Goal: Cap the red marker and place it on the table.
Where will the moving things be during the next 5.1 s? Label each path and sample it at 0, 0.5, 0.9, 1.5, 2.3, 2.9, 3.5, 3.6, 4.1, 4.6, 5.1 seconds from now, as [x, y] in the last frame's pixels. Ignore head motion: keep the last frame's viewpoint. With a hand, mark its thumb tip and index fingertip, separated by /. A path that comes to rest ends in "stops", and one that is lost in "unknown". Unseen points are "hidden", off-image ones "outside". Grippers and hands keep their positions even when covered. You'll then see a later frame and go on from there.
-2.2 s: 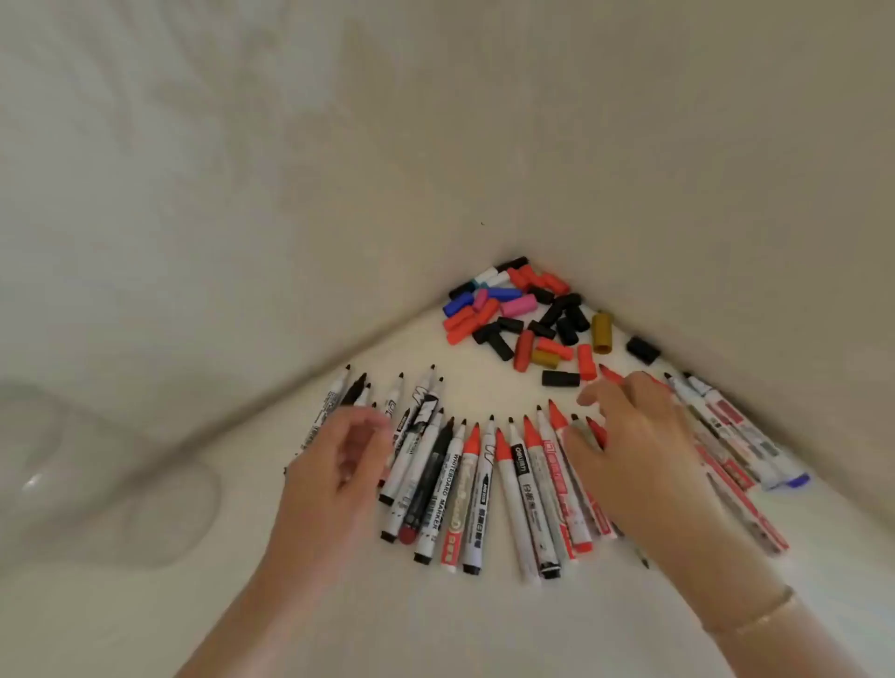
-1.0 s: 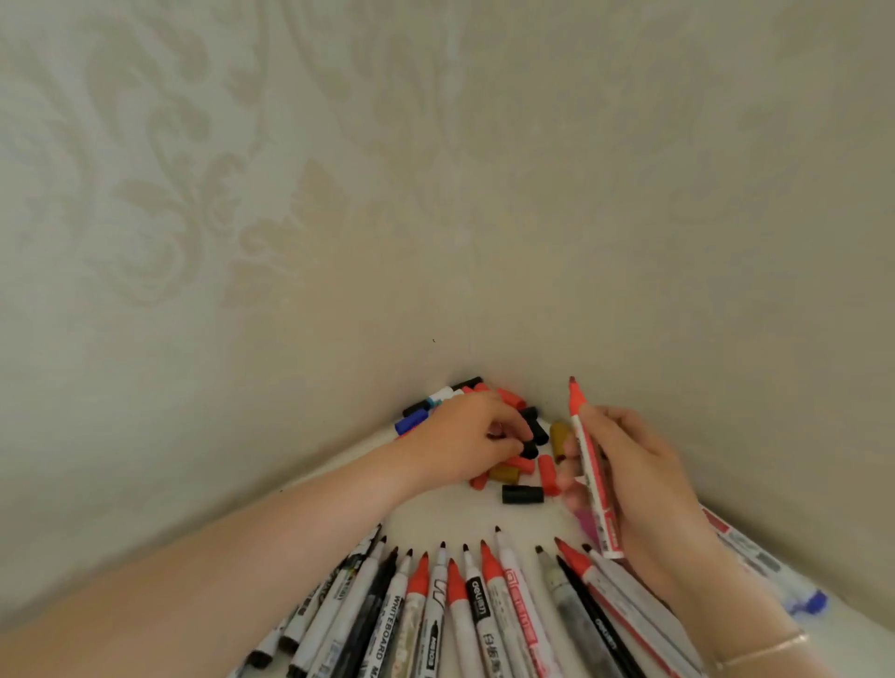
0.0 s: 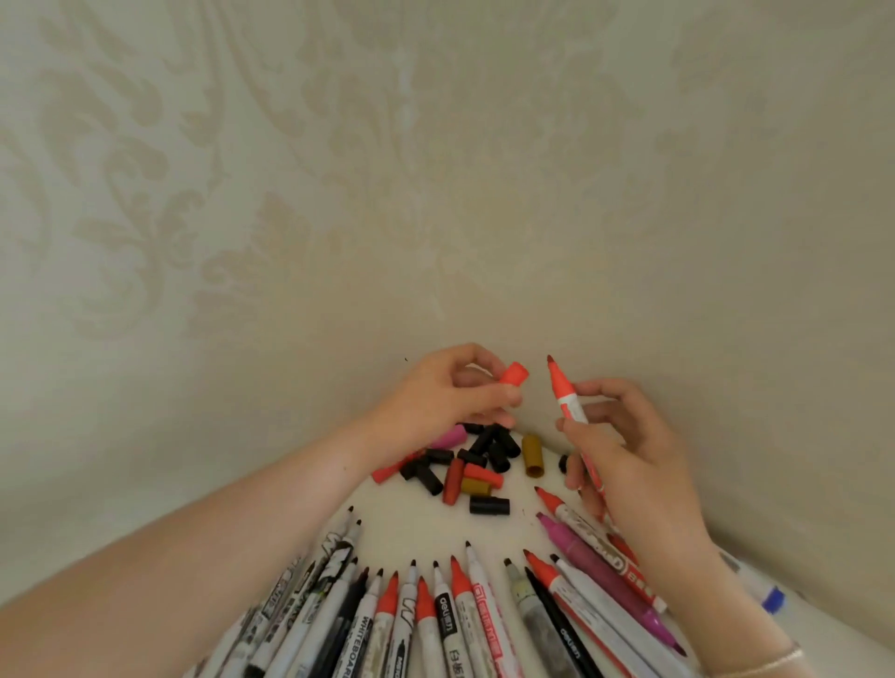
red marker with white barrel: [578, 424] [552, 442] [534, 453] [538, 454] [416, 471] [306, 493] stops
red marker with white barrel: [473, 625] [473, 625] [473, 625] [473, 625] [473, 625] [473, 625] [473, 625] [473, 625] [508, 669] [451, 511] [440, 457]
red marker cap: [512, 377] [487, 389] [482, 413] [489, 410] [375, 471] [254, 517] hidden hidden hidden [270, 509] [270, 509]
red marker cap: [387, 470] [387, 470] [387, 470] [387, 470] [387, 470] [387, 470] [398, 455] [400, 453] [409, 441] [386, 451] [388, 439]
left hand: [516, 393]/[510, 383] [490, 402]/[501, 392] [506, 419]/[511, 436] [534, 413]/[511, 427] [401, 472]/[397, 461] [289, 478]/[294, 473] [402, 470]/[388, 465] [407, 467]/[390, 461] [405, 443]/[399, 441] [372, 478]/[380, 451] [369, 470]/[376, 442]
right hand: [563, 419]/[566, 392] [539, 450]/[527, 424] [513, 456]/[505, 435] [509, 444]/[514, 430] [433, 465]/[417, 458] [463, 440]/[440, 430] [460, 596]/[463, 574] [453, 588]/[455, 568] [461, 595]/[459, 566] [423, 466]/[436, 485] [415, 454]/[425, 467]

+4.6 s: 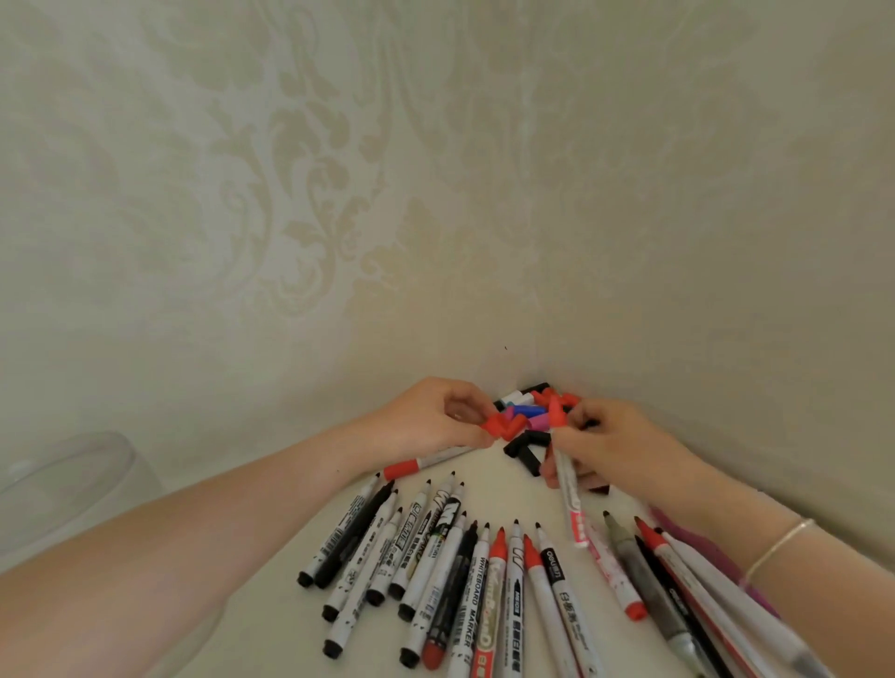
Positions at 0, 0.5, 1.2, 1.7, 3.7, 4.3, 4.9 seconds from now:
red marker with white barrel: [566, 475] [553, 429] [546, 420] [537, 426] [443, 460] stops
red marker with white barrel: [548, 612] [548, 612] [548, 612] [548, 612] hidden hidden [521, 456]
red marker cap: [495, 425] [496, 415] [497, 421] [495, 431] [404, 471] stops
red marker cap: [580, 455] [580, 455] [580, 455] [580, 455] [580, 455] [577, 417] [573, 377]
left hand: [494, 442]/[500, 421] [494, 434]/[498, 411] [521, 406]/[514, 423] [517, 419]/[512, 426] unknown
right hand: [544, 433]/[555, 451] [538, 422]/[545, 434] [523, 428]/[511, 417] [522, 440]/[535, 431] unknown

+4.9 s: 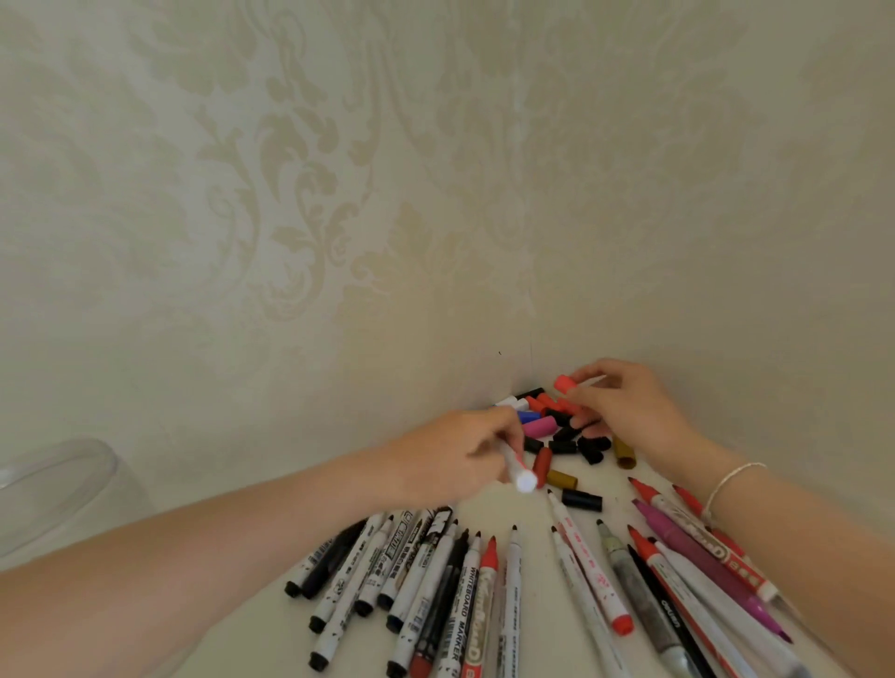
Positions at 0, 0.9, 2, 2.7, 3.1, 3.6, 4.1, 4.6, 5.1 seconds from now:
red marker with white barrel: [513, 463] [481, 403] [477, 397] [469, 405] [462, 369] [414, 448] [428, 427] [414, 450] [419, 459]
red marker cap: [566, 383] [541, 373] [518, 391] [505, 400] [483, 328] [385, 414] [395, 432] [381, 460] [381, 471]
black-tipped white marker: [316, 559] [316, 559] [316, 559] [316, 559] [316, 559] [316, 559] [215, 592] hidden hidden
black marker: [333, 558] [333, 558] [333, 558] [333, 558] [333, 558] [333, 558] [316, 575] [367, 530] hidden
black-tipped white marker: [348, 570] [348, 570] [348, 570] [348, 570] [348, 570] [348, 570] [333, 587] hidden hidden
left hand: [505, 454]/[518, 467] [447, 424]/[468, 424] [507, 406]/[508, 389] [494, 406]/[500, 397] [467, 384]/[472, 368] [399, 446]/[399, 433] [405, 492]/[365, 468] [408, 581]/[400, 516] [463, 566]/[463, 487]
right hand: [567, 389]/[564, 383] [540, 370]/[522, 374] [519, 392]/[505, 390] [504, 399]/[489, 400] [458, 387]/[457, 387] [431, 443]/[409, 441] [435, 427]/[418, 418] [418, 452]/[416, 458] [449, 414]/[428, 419]

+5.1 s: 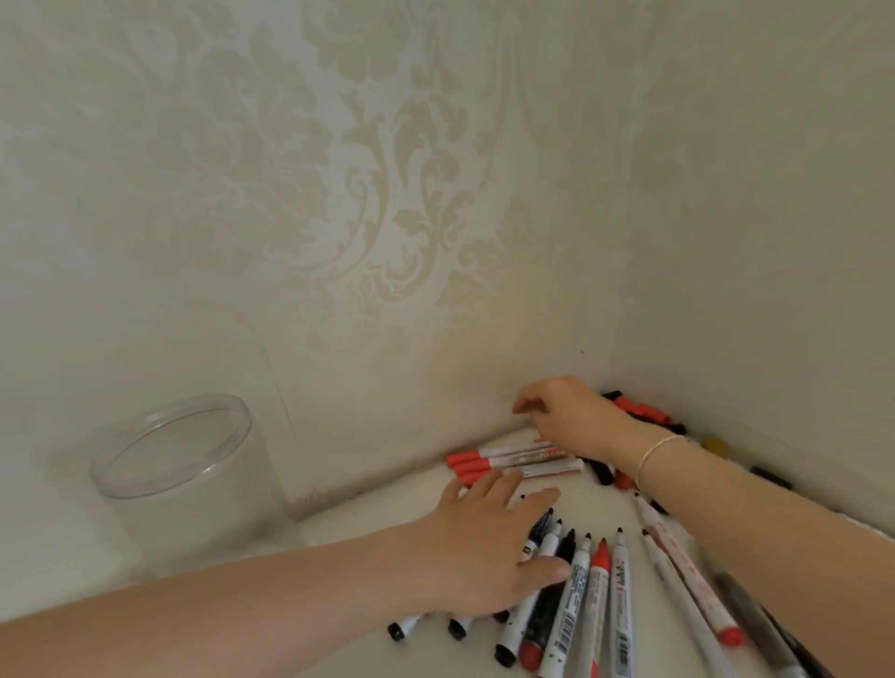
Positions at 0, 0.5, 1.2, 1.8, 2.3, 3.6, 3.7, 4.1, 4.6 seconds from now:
red marker with white barrel: [594, 612] [603, 635] [606, 473] [525, 427] [506, 422] [504, 410] [506, 406] [527, 381] [531, 387]
red marker cap: [595, 434] [595, 434] [595, 434] [588, 438] [577, 424] [557, 370] [559, 361] [557, 356] [561, 375]
left hand: [567, 557]/[559, 480] [621, 568]/[596, 560] [616, 434]/[590, 449] [553, 406]/[563, 402] [541, 399]/[552, 409] [542, 379]/[550, 387] [543, 371]/[551, 381] [557, 360]/[559, 390] [557, 381]/[563, 394]
right hand: [539, 407]/[514, 411] [630, 516]/[637, 517] [707, 457]/[670, 443] [597, 432]/[580, 425] [580, 413]/[574, 412] [566, 362]/[561, 357] [568, 350]/[563, 346] [564, 339]/[561, 337] [566, 359]/[566, 356]

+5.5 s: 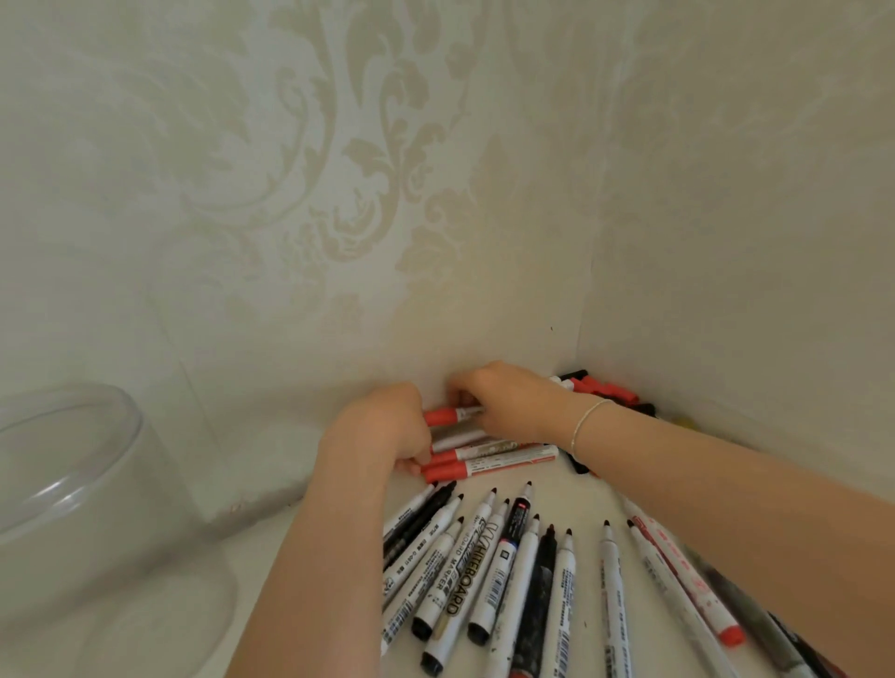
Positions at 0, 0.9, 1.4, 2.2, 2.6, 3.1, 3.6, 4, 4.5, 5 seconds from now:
red marker with white barrel: [471, 412] [478, 429] [483, 440] stops
red marker with white barrel: [800, 626] [800, 626] [800, 626] [800, 626] [792, 623] [695, 429] [509, 338] [487, 332] [494, 347] [499, 349]
red marker cap: [441, 417] [428, 439] [421, 452] stops
red marker cap: [515, 415] [515, 415] [515, 415] [515, 415] [515, 415] [515, 415] [515, 415] [510, 411] [560, 302] [539, 298]
left hand: [421, 459]/[418, 449] [545, 451]/[540, 444] [568, 454]/[587, 453] [608, 474]/[614, 475] [567, 453]/[576, 417] [532, 427]/[531, 401] [515, 364]/[526, 328] [503, 316]/[510, 330] [510, 330]/[523, 339] [516, 330]/[528, 337]
right hand: [484, 412]/[456, 405] [616, 454]/[628, 453] [645, 520]/[661, 509] [758, 570]/[764, 559] [734, 556]/[750, 545] [665, 398]/[679, 388] [546, 374]/[537, 358] [517, 408]/[521, 414] [562, 307]/[554, 282] [544, 299]/[537, 282]

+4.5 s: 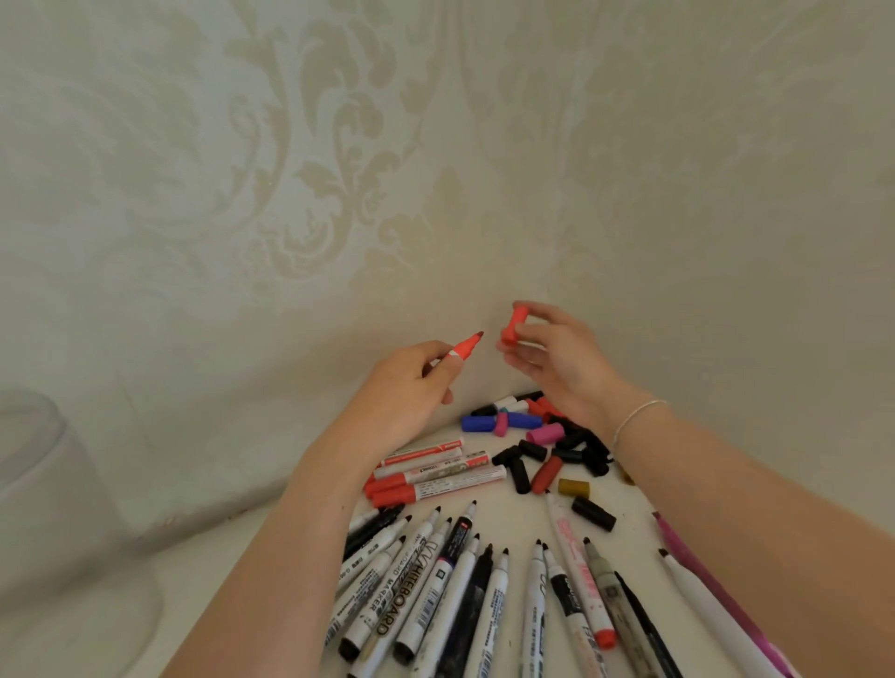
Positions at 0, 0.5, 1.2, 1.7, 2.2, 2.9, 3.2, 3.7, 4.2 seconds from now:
red marker with white barrel: [442, 366] [447, 369] [453, 364] [449, 365] [435, 363] [386, 455] [385, 463] [422, 436] hidden
red marker cap: [515, 324] [492, 321] [476, 344] [472, 346] [449, 315] [357, 464] [361, 466] hidden hidden
left hand: [458, 350]/[472, 359] [464, 351]/[477, 358] [469, 347]/[474, 373] [470, 349]/[468, 374] [447, 370]/[460, 351] [371, 418]/[392, 423] [395, 423]/[413, 426] [430, 385]/[439, 366] [518, 413]/[523, 391]
right hand: [514, 330]/[507, 306] [492, 322]/[488, 305] [480, 319]/[484, 331] [476, 322]/[483, 333] [441, 349]/[441, 347] [390, 446]/[367, 439] [401, 457]/[391, 448] [456, 409]/[437, 408] [761, 587]/[778, 566]

